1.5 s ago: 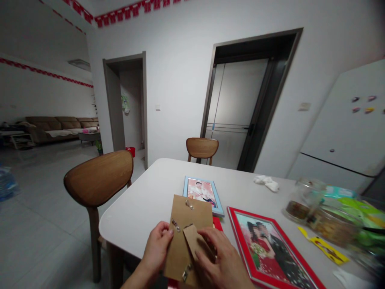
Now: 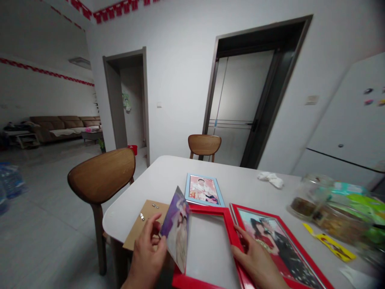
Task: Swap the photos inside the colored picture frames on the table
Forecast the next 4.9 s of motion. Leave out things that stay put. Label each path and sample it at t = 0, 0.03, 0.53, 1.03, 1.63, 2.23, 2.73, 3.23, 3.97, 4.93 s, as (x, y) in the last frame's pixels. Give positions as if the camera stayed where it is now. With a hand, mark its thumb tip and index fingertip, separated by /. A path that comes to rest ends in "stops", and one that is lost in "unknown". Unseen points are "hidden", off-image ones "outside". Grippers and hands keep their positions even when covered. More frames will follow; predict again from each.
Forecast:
brown backing board of the red frame: (147, 228) (147, 228) (147, 228) (147, 228) (147, 228) (147, 228) (147, 228) (147, 228) (146, 229) (204, 245)
purple wedding photo with cream back: (177, 228) (175, 230) (180, 240) (180, 238) (202, 228) (214, 246) (211, 246) (209, 247) (209, 248) hidden
left hand: (164, 237)/(164, 217) (162, 238)/(161, 218) (158, 254)/(160, 236) (174, 267)/(187, 247) (188, 243)/(191, 234) outside/(201, 263) outside/(201, 272) (196, 286)/(201, 270) (137, 249)/(141, 232) (195, 281)/(195, 258)
right hand: (233, 242)/(232, 224) (234, 243)/(232, 226) (234, 249)/(231, 239) (235, 250)/(231, 240) (220, 229)/(213, 220) (229, 233)/(221, 218) (224, 233)/(224, 229) (217, 236)/(215, 226) (157, 255)/(156, 244) unknown

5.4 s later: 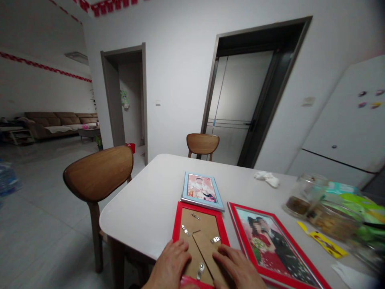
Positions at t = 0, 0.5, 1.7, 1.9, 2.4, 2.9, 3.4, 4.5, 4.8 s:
left hand: outside/(193, 260) outside/(193, 261) outside/(192, 261) (197, 288)/(192, 262) (194, 274)/(195, 258) (195, 280)/(193, 261) (197, 285)/(192, 262) outside/(193, 264) outside/(190, 253)
right hand: (216, 272)/(212, 251) (216, 243)/(209, 242) (200, 227)/(195, 223) (192, 229)/(188, 227) (187, 234)/(182, 236) (194, 230)/(188, 228) (198, 222)/(196, 221) (197, 215)/(198, 218) (199, 210)/(201, 213)

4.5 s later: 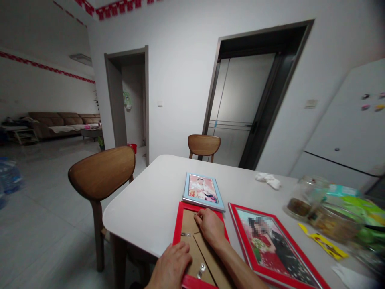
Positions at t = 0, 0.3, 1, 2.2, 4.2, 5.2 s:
small red picture frame: (203, 244) (204, 242) (209, 227) (277, 236) (270, 237) (270, 237)
light blue picture frame: (203, 189) (203, 189) (203, 189) (203, 189) (200, 241) (200, 241)
left hand: outside/(194, 261) outside/(191, 251) (215, 266)/(209, 257) (216, 225)/(214, 204) (175, 247)/(175, 221) (175, 246)/(176, 223)
right hand: (197, 214)/(198, 217) (200, 209)/(201, 212) (220, 239)/(210, 233) (263, 220)/(257, 212) (190, 273)/(184, 255) (196, 216)/(194, 217)

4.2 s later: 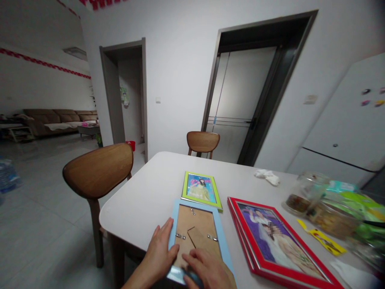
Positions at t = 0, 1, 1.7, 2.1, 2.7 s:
right hand: (188, 272)/(183, 255) (195, 214)/(193, 214) (180, 239)/(180, 235) (185, 228)/(184, 232) (188, 239)/(187, 233)

